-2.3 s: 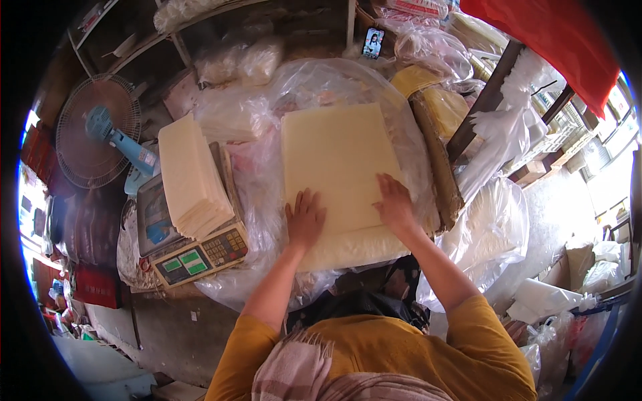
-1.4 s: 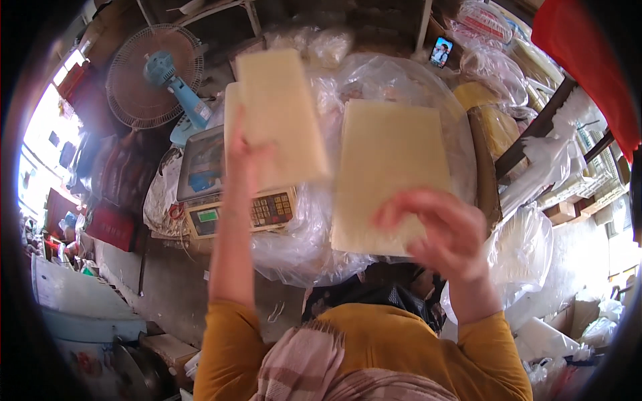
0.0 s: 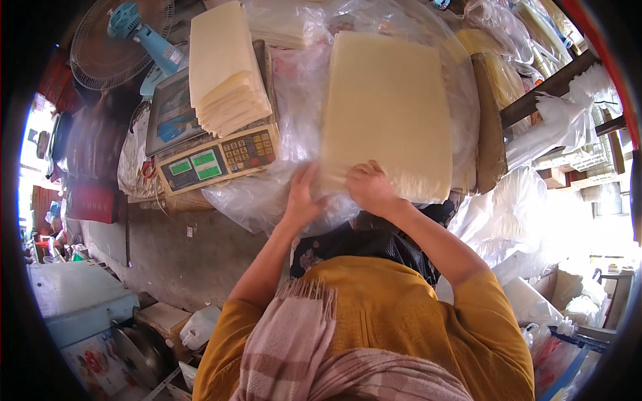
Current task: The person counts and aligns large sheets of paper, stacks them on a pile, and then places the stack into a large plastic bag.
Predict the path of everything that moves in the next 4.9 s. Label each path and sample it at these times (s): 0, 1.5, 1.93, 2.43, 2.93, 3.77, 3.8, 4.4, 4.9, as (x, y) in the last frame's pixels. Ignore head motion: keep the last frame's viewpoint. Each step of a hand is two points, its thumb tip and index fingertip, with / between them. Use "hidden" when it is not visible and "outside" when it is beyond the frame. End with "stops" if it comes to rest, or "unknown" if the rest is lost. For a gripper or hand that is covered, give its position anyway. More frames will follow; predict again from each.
pale yellow sheet: (387, 115) (455, 79) (399, 135) (390, 141) (387, 133) stops
left hand: (325, 194)/(315, 164) (360, 95)/(353, 75) (349, 140)/(336, 119) (330, 192)/(336, 185) (345, 147)/(336, 122) (362, 172)/(353, 143) (361, 171)/(352, 142) (355, 175)/(347, 143) (354, 173)/(348, 142)
right hand: (353, 191)/(352, 184) (522, 117)/(515, 101) (416, 203)/(400, 180) (420, 226)/(412, 215) (444, 122)/(448, 122) (395, 156)/(398, 136) stops

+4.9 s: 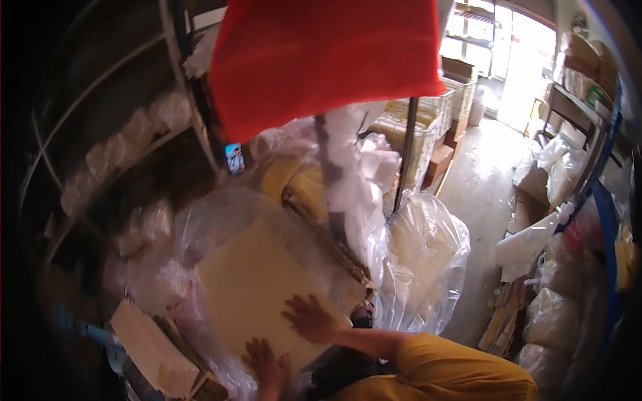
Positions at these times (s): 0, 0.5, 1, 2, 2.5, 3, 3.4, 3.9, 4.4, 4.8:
pale yellow sheet: (276, 316) (276, 316) (276, 316) (276, 316) (271, 316) (254, 332) (282, 332) (286, 333) (294, 322) (272, 337)
left hand: (286, 357)/(263, 342) (290, 357)/(266, 342) (289, 356)/(266, 341) (292, 358)/(267, 343) (259, 360)/(253, 352) (255, 361)/(221, 356) (271, 355)/(253, 346) (270, 357)/(257, 347) (276, 339)/(259, 331) (286, 351)/(261, 349)
right hand: (295, 328)/(286, 312) (298, 329)/(287, 313) (297, 326)/(286, 311) (297, 328)/(285, 313) (294, 325)/(283, 310) (302, 338)/(281, 339) (315, 317)/(314, 309) (323, 325)/(300, 308) (307, 307)/(294, 290) (312, 343)/(302, 334)

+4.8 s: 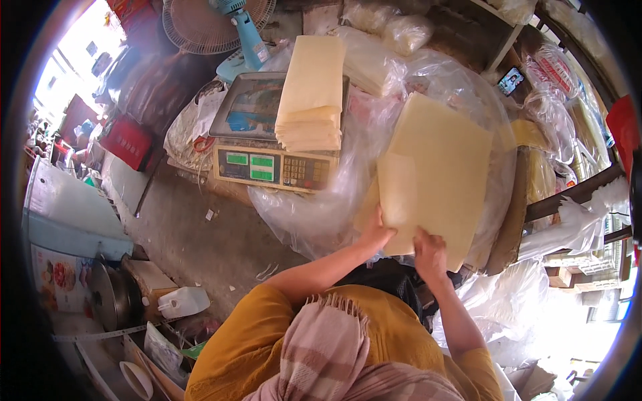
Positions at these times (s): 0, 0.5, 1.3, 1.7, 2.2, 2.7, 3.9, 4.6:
pale yellow sheet: (398, 200) (312, 66) (312, 68) hidden hidden hidden hidden hidden
stack of folded yellow sheets: (311, 96) (311, 96) (312, 91) (315, 112) (372, 137) (420, 181) (430, 188) (433, 177)
left hand: (397, 223)/(380, 196) (301, 73)/(293, 51) (272, 136)/(287, 147) (279, 161)/(292, 149) (332, 216)/(347, 177) (396, 170)/(397, 174) (409, 178)/(408, 181) (380, 184)/(383, 172)
right hand: (418, 243)/(423, 229) (422, 241)/(425, 226) (429, 238)/(425, 226) (411, 161)/(418, 142) (410, 184)/(415, 153) (447, 189)/(441, 180) (445, 212)/(447, 195) (502, 353)/(500, 316)

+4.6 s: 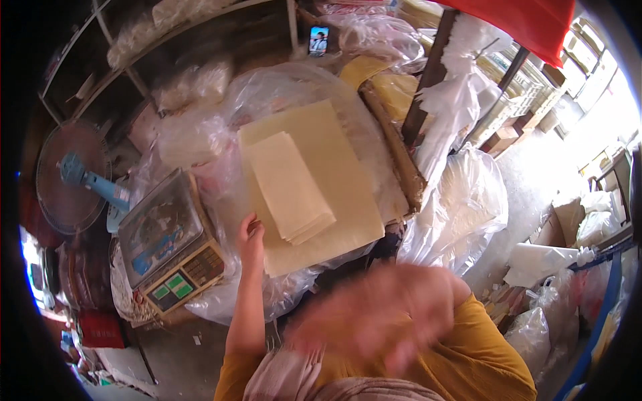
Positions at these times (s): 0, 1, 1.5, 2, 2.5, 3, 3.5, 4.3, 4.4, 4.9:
clear plastic bag: hidden (364, 217) (340, 249) (342, 257) (336, 260) (327, 261) (319, 273) (299, 243) (333, 274) (342, 274)
bundle of clear plastic bags: (449, 100) (440, 136) (432, 144) (432, 144) (432, 144) (432, 144) (452, 123) (446, 108) stops
left hand: (261, 227)/(258, 215) (329, 248)/(330, 244) (321, 267)/(316, 261) (325, 265)/(326, 268) (323, 270)/(324, 273) (288, 273)/(285, 275) (283, 269)/(282, 261) (305, 263)/(296, 241) (312, 278)/(307, 268) (298, 296)/(301, 296)
right hand: (377, 344)/(315, 322) (341, 272)/(336, 264) (361, 232)/(359, 227) (336, 275)/(341, 264) (337, 274)/(343, 266) (364, 250)/(364, 250) (431, 157)/(443, 139) (343, 277)/(339, 263) (347, 272)/(341, 266) (383, 228)/(369, 228)

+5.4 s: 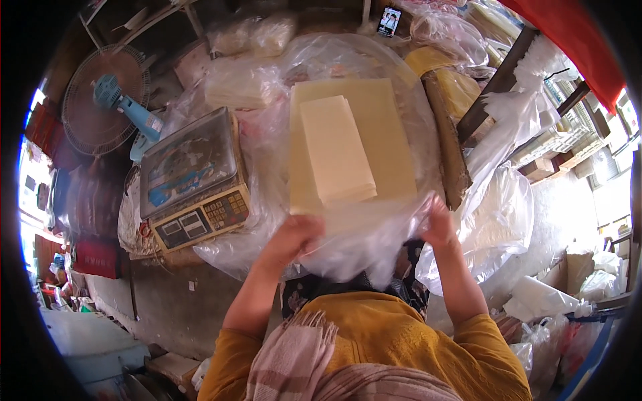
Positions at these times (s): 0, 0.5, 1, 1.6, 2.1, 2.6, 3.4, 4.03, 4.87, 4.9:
stack of folded yellow sheets: (338, 151) (338, 151) (338, 154) (362, 195) (334, 153) (334, 198) (340, 124) stops
clear plastic bag: (363, 241) (347, 185) (331, 191) (365, 210) (330, 163) (329, 205) (328, 144) (333, 143) (331, 157) (331, 157)
left hand: (321, 224)/(316, 236) (317, 189)/(314, 182) (316, 195)/(323, 182) (327, 181)/(322, 165) (306, 169)/(306, 163) (316, 162)/(318, 151) (311, 216)/(307, 206) (339, 220)/(337, 216) (307, 209)/(304, 207) (309, 209)/(306, 207)
right hand: (420, 204)/(411, 205) (381, 180)/(380, 183) (378, 183)/(364, 183) (385, 201)/(370, 196) (369, 183)/(368, 182) (361, 173)/(370, 151) (359, 234)/(353, 223) (344, 207)/(341, 198) (372, 214)/(373, 213) (367, 218)/(367, 216)

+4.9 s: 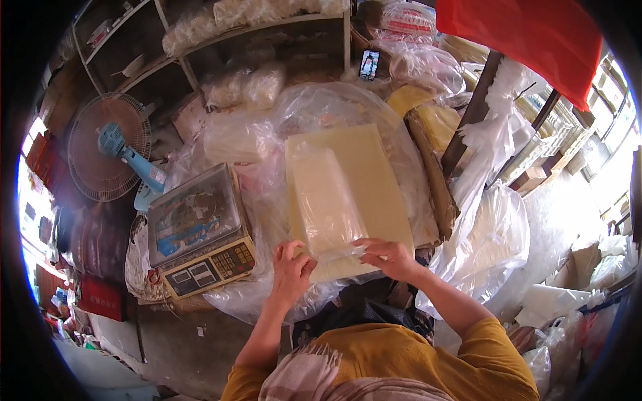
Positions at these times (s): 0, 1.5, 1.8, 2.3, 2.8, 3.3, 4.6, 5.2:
stack of folded yellow sheets: (325, 200) (322, 202) (319, 183) stops
clear plastic bag: (327, 207) (326, 206) (320, 184) stops
clear plastic bag: hidden hidden hidden (458, 203) (354, 258) (349, 259) (338, 270) (332, 226)
left hand: (311, 255)/(308, 253) (333, 265)/(330, 262) (341, 260)/(342, 246) (361, 263)/(362, 256) (336, 260)/(334, 257) (337, 272)/(328, 267) (350, 299)/(349, 277) (303, 222)/(306, 222)
right hand: (365, 258)/(365, 257) (432, 351)/(411, 337) (479, 189)/(492, 183) (432, 230)/(435, 226) (418, 250)/(417, 246) (366, 249)/(364, 250) (373, 310)/(376, 310) (351, 212)/(348, 212)

